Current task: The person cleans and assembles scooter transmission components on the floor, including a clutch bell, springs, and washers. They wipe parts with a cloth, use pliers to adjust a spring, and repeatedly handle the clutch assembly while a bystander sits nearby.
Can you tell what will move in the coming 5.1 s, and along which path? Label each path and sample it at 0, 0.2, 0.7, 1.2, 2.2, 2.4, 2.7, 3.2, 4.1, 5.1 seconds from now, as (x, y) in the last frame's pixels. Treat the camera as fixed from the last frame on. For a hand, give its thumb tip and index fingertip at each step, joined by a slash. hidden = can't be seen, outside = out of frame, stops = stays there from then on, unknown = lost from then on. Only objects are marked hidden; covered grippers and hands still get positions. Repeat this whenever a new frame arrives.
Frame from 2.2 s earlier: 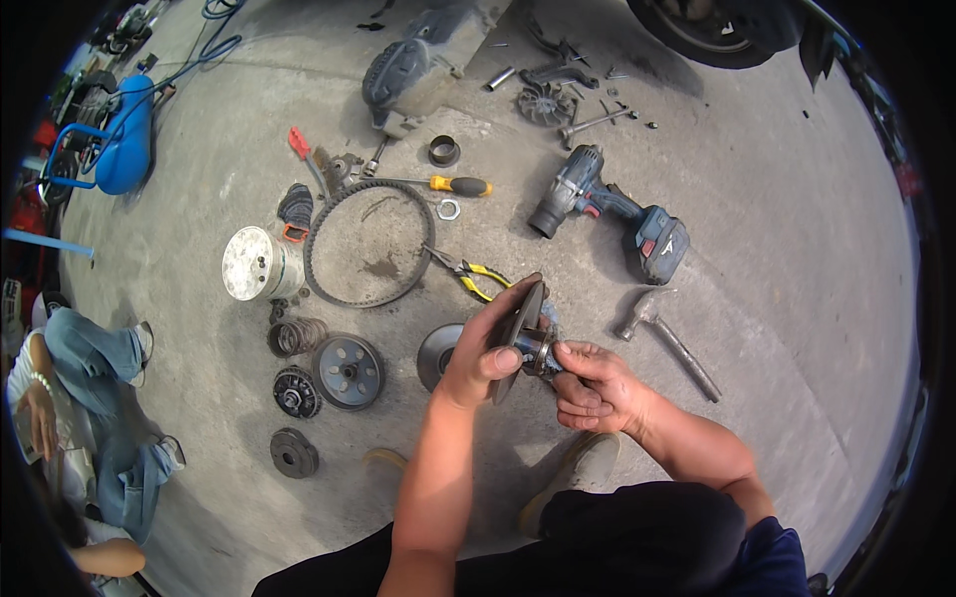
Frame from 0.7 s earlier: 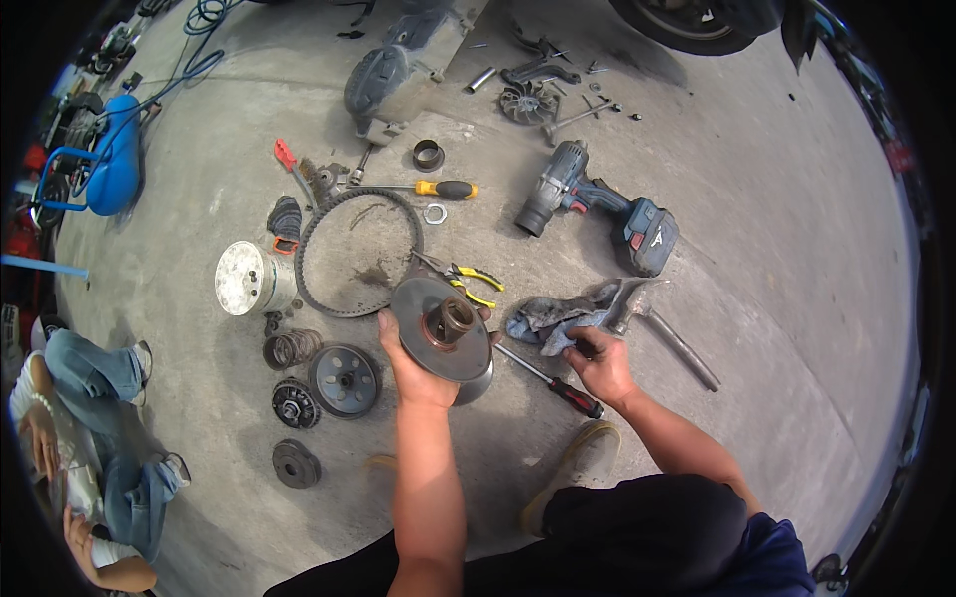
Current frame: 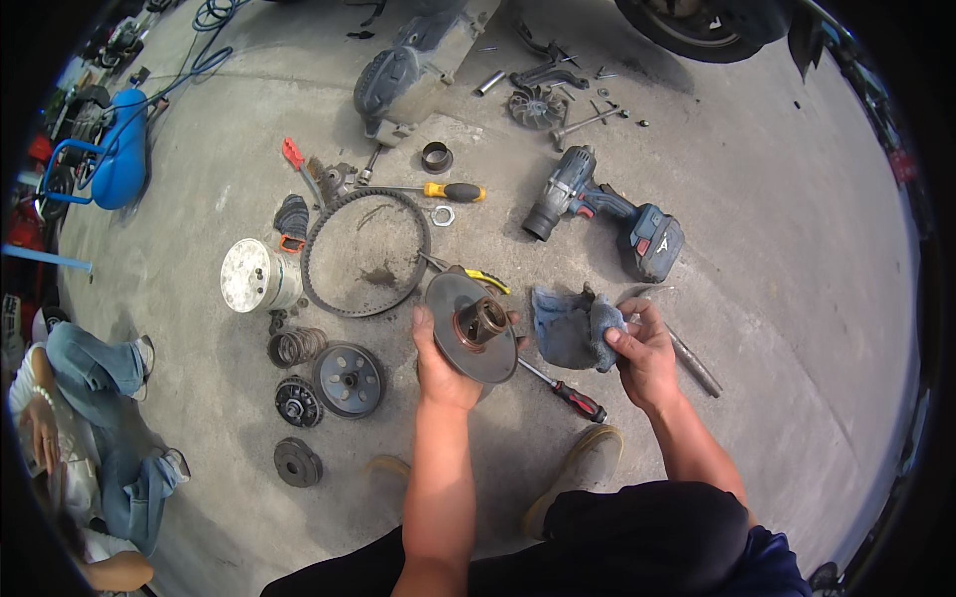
steel pulley disc with hub: (474, 327) (490, 336) (499, 335) (513, 345) (504, 342) (484, 326) (512, 337) (511, 334) (489, 363) (464, 366)
blue-grey rag: (577, 328) (554, 329) (531, 328) (545, 333) (543, 338) (554, 320) (525, 311) (529, 305) (550, 334) (531, 327)
yellow and black screwdriver: (435, 190) (435, 190) (435, 190) (435, 190) (435, 190) (435, 190) (435, 190) (435, 190) (435, 190) (482, 207)
left hand: (402, 308)/(470, 280) (434, 314)/(493, 286) (483, 330)/(508, 275) (496, 357)/(523, 291) (487, 304)/(510, 288) (476, 295)/(483, 273) (503, 300)/(503, 282) (500, 308)/(476, 284) (434, 363)/(505, 294) (398, 360)/(468, 307)
right hand: (605, 333)/(616, 314) (557, 352)/(566, 314) (559, 429)/(552, 404) (536, 407)/(537, 401) (548, 363)/(556, 315) (574, 341)/(583, 297) (528, 354)/(523, 327) (545, 315)/(558, 308) (560, 321)/(551, 298) (502, 224)/(492, 207)

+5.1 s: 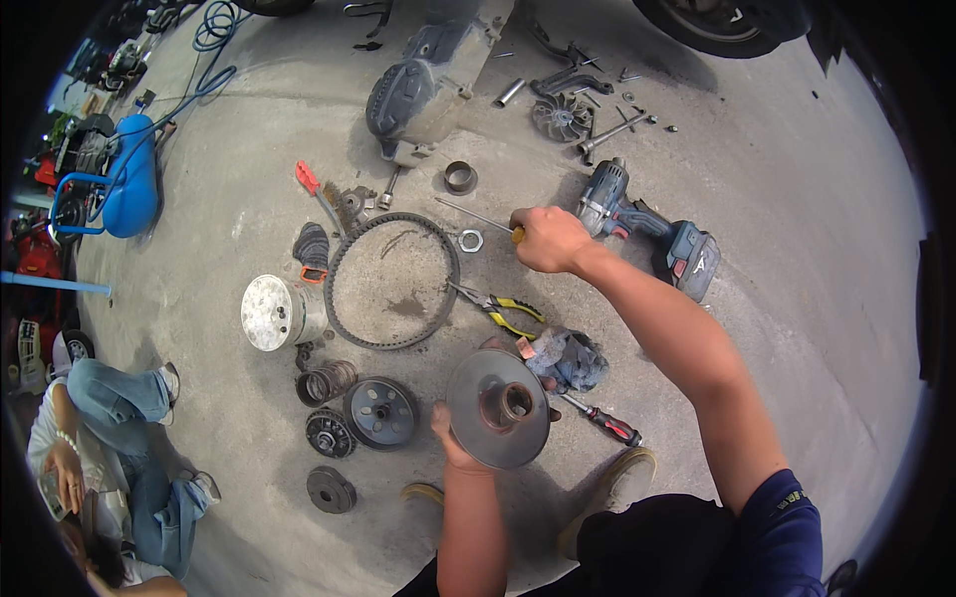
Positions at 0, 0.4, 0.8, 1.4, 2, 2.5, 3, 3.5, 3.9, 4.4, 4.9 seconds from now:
steel pulley disc with hub: (500, 407) (489, 380) (523, 384) (538, 382) (518, 371) (521, 356) (547, 382) (545, 387) (554, 388) (566, 414) (561, 408)
blue-grey rag: (565, 360) (565, 360) (565, 360) (583, 354) (588, 352) (565, 365) (560, 378) (562, 375) (572, 377) (565, 376) (565, 411)
yellow and black screwdriver: (512, 231) (641, 322) (669, 300) (687, 335) (701, 349) (691, 397) (655, 444) hidden hidden hidden hidden
left hand: (433, 407)/(502, 343) (410, 368)/(504, 313) (464, 376)/(535, 306) (488, 373)/(544, 309) (457, 366)/(508, 300) (529, 388)/(480, 301) (599, 423)/(509, 346) (593, 424)/(484, 351) (577, 446)/(482, 337) (616, 462)/(546, 410) (594, 470)/(475, 366)
right hand: (532, 246)/(521, 227) (625, 330)/(618, 316) (590, 354)/(627, 316) (615, 345)/(639, 341) (615, 346)/(610, 329) (594, 378)/(578, 360) (578, 394)/(572, 399) (568, 401)/(562, 400) (576, 408)/(571, 407) (568, 422)/(561, 421) (583, 434)/(573, 427)

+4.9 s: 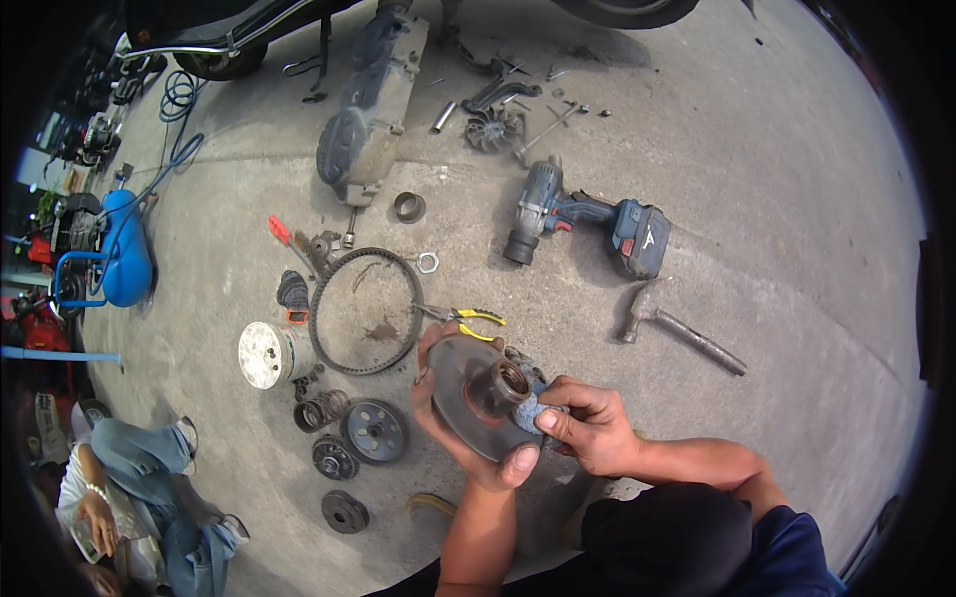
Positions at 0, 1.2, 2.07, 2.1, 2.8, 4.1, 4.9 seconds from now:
steel pulley disc with hub: (487, 396) (488, 380) (431, 380) (432, 381) (436, 378) (503, 379) (479, 386)
blue-grey rag: (530, 403) (538, 346) (559, 339) (560, 339) (569, 340) (583, 348) (570, 354)
yellow and black screwdriver: hidden hidden (672, 354) (670, 354) (704, 379) (628, 354) (629, 358)
left hand: (530, 450)/(408, 369) (446, 365)/(453, 326) (364, 381)/(408, 338) (365, 381)/(409, 339) (369, 375)/(413, 338) (414, 378)/(496, 320) (381, 391)/(455, 340)
right hand: (541, 421)/(532, 416) (530, 345)/(547, 332) (582, 391)/(591, 349) (584, 387)/(590, 351) (630, 380)/(644, 362) (582, 353)/(570, 334) (552, 374)/(555, 351)

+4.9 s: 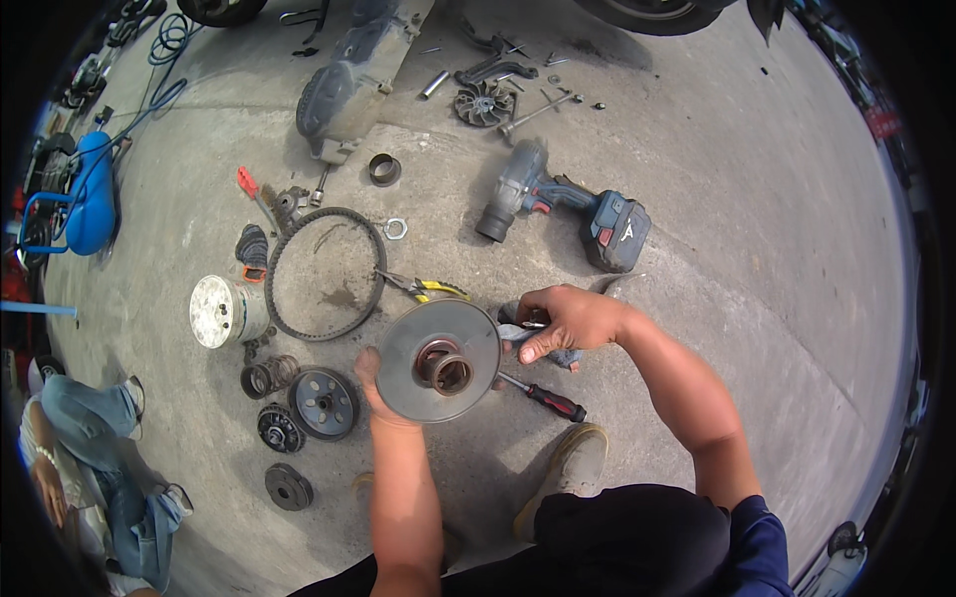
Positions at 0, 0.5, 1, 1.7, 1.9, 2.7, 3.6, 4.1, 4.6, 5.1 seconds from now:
steel pulley disc with hub: (439, 361) (436, 361) (441, 364) (446, 357) (453, 357) (438, 357) (458, 356) (461, 362) (465, 365) (460, 373)
blue-grey rag: (536, 337) (528, 347) (511, 346) (510, 336) (522, 331) (515, 331) (503, 359) (502, 357) (513, 370) (517, 379)
yellow and black screwdriver: (597, 349) (597, 351) (581, 365) hidden hidden (616, 346) (591, 346) (596, 345) (593, 348) (593, 366)
left hand: (335, 358)/(419, 310) (351, 352)/(416, 318) (369, 350)/(441, 321) (364, 343)/(445, 305) (374, 347)/(449, 309) (376, 353)/(448, 306) (390, 353)/(447, 325) (390, 351)/(451, 324) (399, 359)/(469, 316) (404, 370)/(474, 306)
right hand: (518, 357)/(520, 334) (493, 311)/(507, 337) (505, 336)/(499, 342) (509, 345)/(501, 324) (515, 341)/(518, 327) (533, 343)/(523, 327) (505, 361)/(485, 347) (512, 366)/(490, 352) (524, 369)/(503, 358) (518, 389)/(502, 376)

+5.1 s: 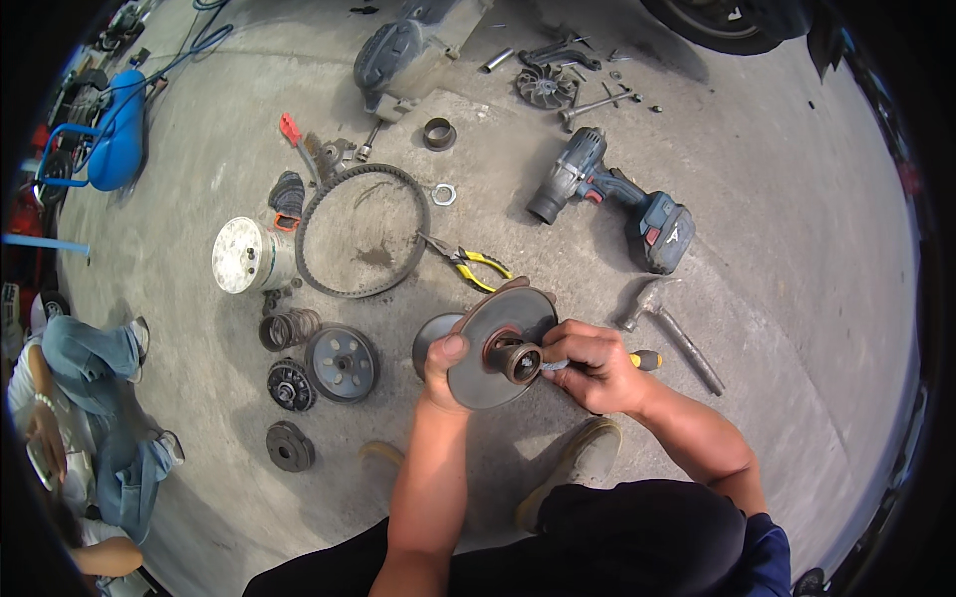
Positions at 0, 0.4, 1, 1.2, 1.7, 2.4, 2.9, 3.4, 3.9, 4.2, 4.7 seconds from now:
steel pulley disc with hub: (503, 348) (493, 341) (514, 346) (511, 352) (507, 342) (507, 347) (516, 367) (515, 334) (503, 332) (490, 322) (513, 330)
blue-grey rag: (554, 363) (567, 336) (569, 330) (548, 377) (540, 371) (548, 371) (550, 390) (555, 359) (540, 329) (535, 335) (531, 317)
yellow and black screwdriver: (630, 360) (636, 371) (644, 388) (647, 381) (654, 365) (663, 343) (663, 357) (663, 371) (660, 360) (635, 387) hidden
left hand: (449, 337)/(522, 282) (431, 347)/(513, 274) (534, 438)/(507, 283) (512, 455)/(499, 277) (433, 369)/(502, 263) (490, 365)/(510, 277) (524, 461)/(516, 285) (500, 379)/(498, 280) (483, 343)/(469, 258) (458, 330)/(445, 258) (539, 395)/(459, 269)
right hand: (553, 373)/(541, 357) (567, 347)/(564, 327) (549, 383)/(540, 366) (544, 398)/(537, 382) (541, 382)/(530, 361) (564, 357)/(552, 338) (548, 387)/(543, 382) (550, 354)/(536, 335) (552, 344)/(551, 329) (537, 362)/(541, 345) (516, 355)/(530, 352)

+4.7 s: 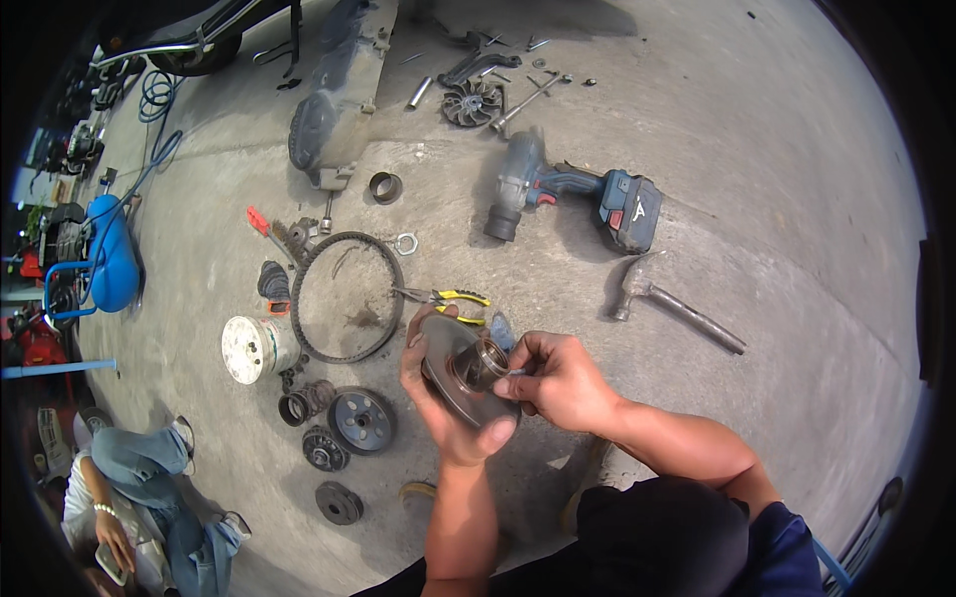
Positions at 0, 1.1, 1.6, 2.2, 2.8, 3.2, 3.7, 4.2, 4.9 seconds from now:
steel pulley disc with hub: (469, 372) (449, 383) (419, 379) (435, 384) (431, 393) (423, 397) (460, 398) (443, 392) (493, 355)
blue-grey rag: (505, 343) (485, 364) (508, 345) (492, 367) (529, 342) (535, 354) (529, 356) (532, 390) (558, 342)
yellow and black screwdriver: hidden (611, 392) (606, 384) (600, 375) (599, 400) (600, 367) (601, 323) (590, 348) (574, 382)
left hand: (504, 428)/(411, 326) (507, 465)/(367, 352) (373, 441)/(347, 335) (414, 454)/(357, 337) (383, 432)/(386, 323) (361, 466)/(384, 329) (447, 476)/(454, 326) (401, 451)/(414, 322) (449, 363)/(453, 316)
right hand: (499, 384)/(513, 376) (500, 395)/(498, 384) (511, 386)/(503, 372) (515, 419)/(481, 394) (536, 360)/(535, 357) (547, 372)/(535, 347) (547, 413)/(495, 394) (529, 414)/(508, 382) (534, 354)/(528, 337)

